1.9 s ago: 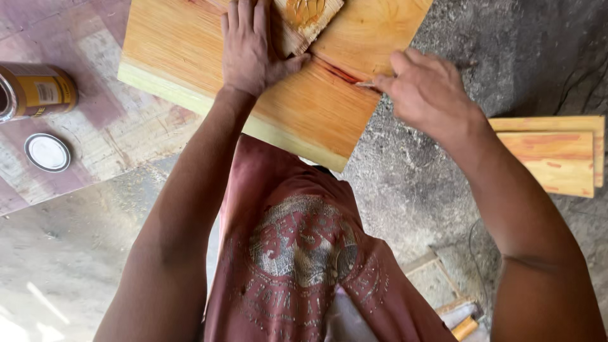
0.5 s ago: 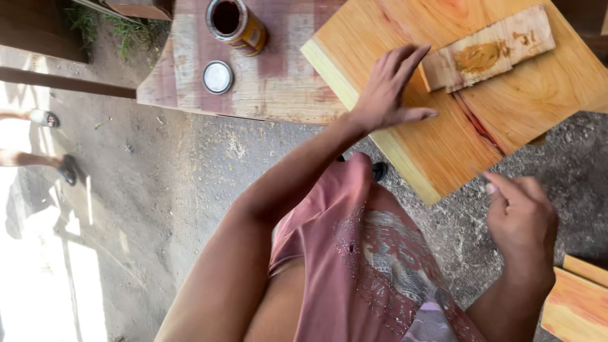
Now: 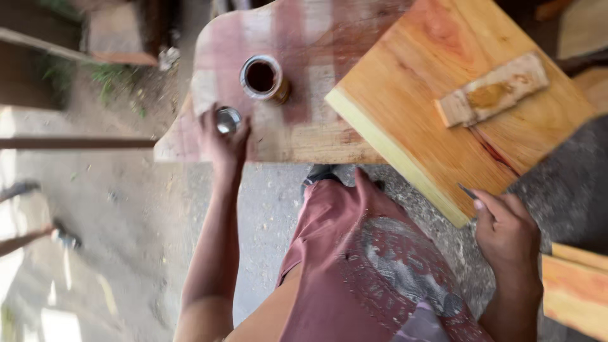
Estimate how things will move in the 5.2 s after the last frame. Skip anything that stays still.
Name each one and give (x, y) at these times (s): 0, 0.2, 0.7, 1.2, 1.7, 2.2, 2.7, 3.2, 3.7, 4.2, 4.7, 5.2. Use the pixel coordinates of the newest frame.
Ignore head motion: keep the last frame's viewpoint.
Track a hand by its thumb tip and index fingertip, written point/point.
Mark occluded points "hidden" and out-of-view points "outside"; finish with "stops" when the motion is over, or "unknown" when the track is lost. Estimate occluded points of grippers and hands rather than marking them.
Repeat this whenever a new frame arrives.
yellow-labelled tin can: (267, 81) (274, 92) (408, 91) (427, 88) (442, 93) stops
round metal can lid: (226, 121) (259, 82) (403, 78) (432, 76) (454, 85) stops
thin putty knife: (480, 201) (481, 223) (485, 275) (472, 278) (476, 269) (464, 289) (464, 269) (480, 254) (497, 240) (548, 214) (542, 177) (554, 170)
left hand: (252, 118)/(220, 99) (274, 97)/(245, 63) (396, 97)/(404, 51) (414, 104)/(442, 54) (435, 171)/(457, 145) (439, 193)/(459, 178) (436, 193)/(429, 188) (429, 179)/(437, 174) (422, 160)/(427, 125) (444, 129)/(426, 91) stops
right hand: (477, 202)/(476, 190) (471, 207)/(468, 193) (480, 272)/(485, 261) (468, 278)/(471, 266) (468, 264)/(476, 252) (460, 277)/(466, 265) (454, 256)/(460, 245) (462, 257)/(474, 244) (492, 239)/(495, 228) (532, 206)/(527, 196) (524, 174)/(517, 169) (545, 174)/(523, 166)

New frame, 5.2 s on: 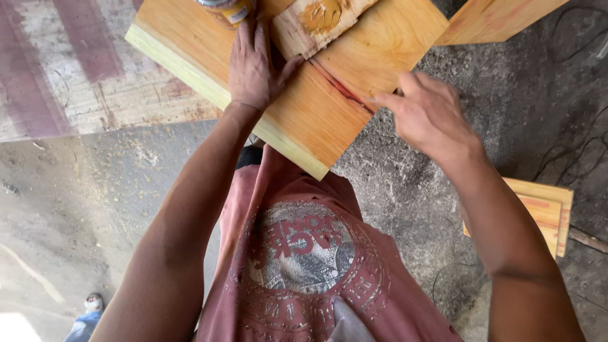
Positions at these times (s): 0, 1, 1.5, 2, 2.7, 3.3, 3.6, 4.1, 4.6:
thin putty knife: (409, 100) (406, 103) (424, 113) (409, 113) (413, 115) (406, 92) (406, 91) (431, 104) (399, 99)
right hand: (400, 105)/(380, 99) (400, 112)/(378, 102) (403, 115)/(386, 108) (407, 116)/(388, 110) (407, 121)/(384, 110) (388, 101)/(372, 98) (393, 102)/(375, 97) (402, 110)/(383, 107) (398, 106)/(375, 100)

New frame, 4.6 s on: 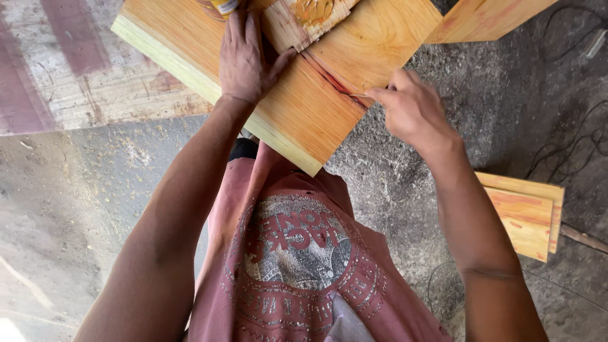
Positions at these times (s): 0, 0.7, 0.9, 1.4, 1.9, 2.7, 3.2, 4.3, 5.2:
wood scrap with orange putty: (312, 12) (312, 12) (312, 12) (312, 12) (312, 12) (312, 12) (312, 12) (293, 27) (307, 88)
thin putty knife: (397, 93) (405, 127) (384, 125) (386, 102) (403, 124) (426, 154) (493, 176) (338, 159) (393, 166)
left hand: (293, 52)/(255, 6) (290, 51)/(250, 5) (289, 53)/(250, 6) (292, 50)/(250, 4) (293, 50)/(251, 6) (282, 63)/(242, 18) (391, 202)/(401, 176) (274, 84)/(249, 43) (272, 127)/(266, 73)
right hand: (395, 100)/(372, 94) (378, 122)/(368, 113) (367, 124)/(358, 115) (374, 99)/(361, 94) (382, 97)/(376, 94) (414, 152)/(410, 141) (482, 176)/(486, 167) (339, 165)/(343, 152) (393, 169)/(401, 157)

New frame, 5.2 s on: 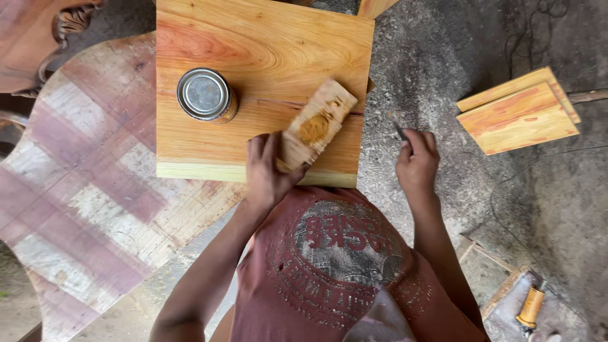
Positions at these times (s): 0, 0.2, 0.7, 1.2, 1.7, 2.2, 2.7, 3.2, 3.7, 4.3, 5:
wood scrap with orange putty: (316, 125) (317, 126) (299, 104) (297, 103) (298, 104) (297, 103) (297, 103) (297, 104) (297, 103) (298, 104) (286, 99)
thin putty knife: (405, 139) (391, 141) (384, 115) (412, 101) (401, 104) (392, 103) (408, 98) (389, 98) (409, 106) (369, 133) (461, 122)
left hand: (302, 166)/(276, 132) (300, 164)/(275, 129) (295, 147)/(262, 120) (295, 148)/(263, 119) (296, 148)/(264, 120) (296, 147)/(263, 120) (295, 147)/(263, 118) (296, 147)/(262, 118) (296, 147)/(263, 119) (296, 147)/(263, 118) (288, 152)/(265, 129)
right hand: (406, 141)/(406, 129) (387, 143)/(384, 130) (378, 121)/(361, 113) (403, 115)/(380, 110) (405, 117)/(375, 111) (388, 114)/(367, 110) (399, 110)/(372, 108) (398, 109)/(364, 104) (402, 112)/(376, 108) (377, 126)/(372, 119) (458, 124)/(460, 112)

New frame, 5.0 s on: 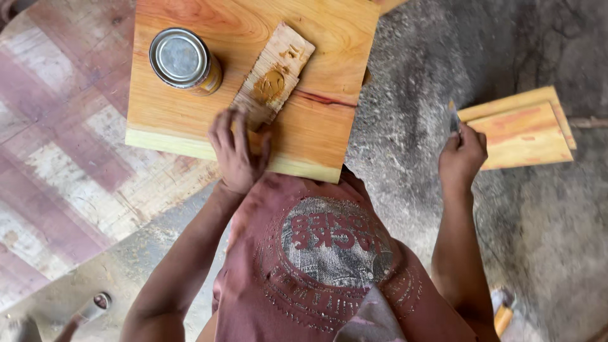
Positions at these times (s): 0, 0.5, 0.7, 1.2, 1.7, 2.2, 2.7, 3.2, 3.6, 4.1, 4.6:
wood scrap with orange putty: (274, 77) (274, 77) (274, 77) (274, 77) (274, 77) (279, 80) (431, 142) (466, 179) (498, 264) (483, 258) (465, 217)
thin putty knife: (457, 130) (409, 105) (399, 101) (374, 78) (378, 127) (382, 174) (408, 192) (432, 224) (446, 265) (451, 279) (418, 233)
left hand: (272, 137)/(248, 110) (385, 172)/(386, 155) (333, 152)/(308, 128) (320, 156)/(285, 133) (298, 143)/(262, 124) (267, 131)/(238, 101) (368, 171)/(373, 131) (396, 193)/(402, 152) (426, 249)/(444, 213) (413, 238)/(423, 228) (387, 208)/(406, 192)
right hand: (454, 131)/(457, 119) (409, 109)/(408, 100) (391, 99)/(384, 92) (367, 90)/(348, 90) (406, 100)/(396, 96) (380, 175)/(378, 165) (408, 201)/(412, 195) (424, 218)/(430, 212) (440, 259)/(440, 252) (443, 273)/(438, 266) (407, 224)/(404, 221)

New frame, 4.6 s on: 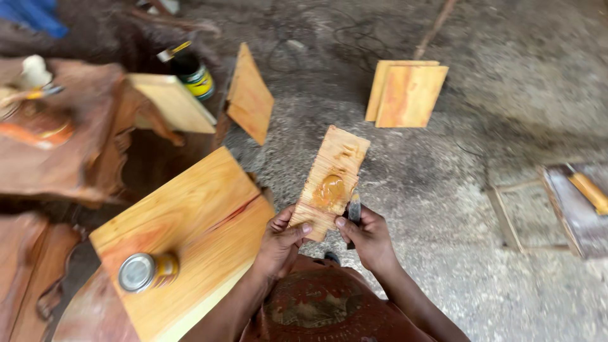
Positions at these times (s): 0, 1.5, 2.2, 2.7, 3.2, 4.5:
wood scrap with orange putty: (331, 184) (265, 185) (189, 226) (208, 219) stops
thin putty knife: (353, 217) (313, 194) (308, 212) (282, 197) (286, 187) (277, 209)
left hand: (308, 225)/(311, 206) (259, 235)/(257, 215) (194, 265)/(191, 252) (232, 246)/(189, 247) (234, 248)/(193, 246) (233, 247)/(187, 245)
right hand: (339, 220)/(340, 220) (315, 197)/(304, 190) (310, 212)/(303, 207) (284, 201)/(275, 197) (285, 193)/(272, 195) (280, 207)/(270, 207)

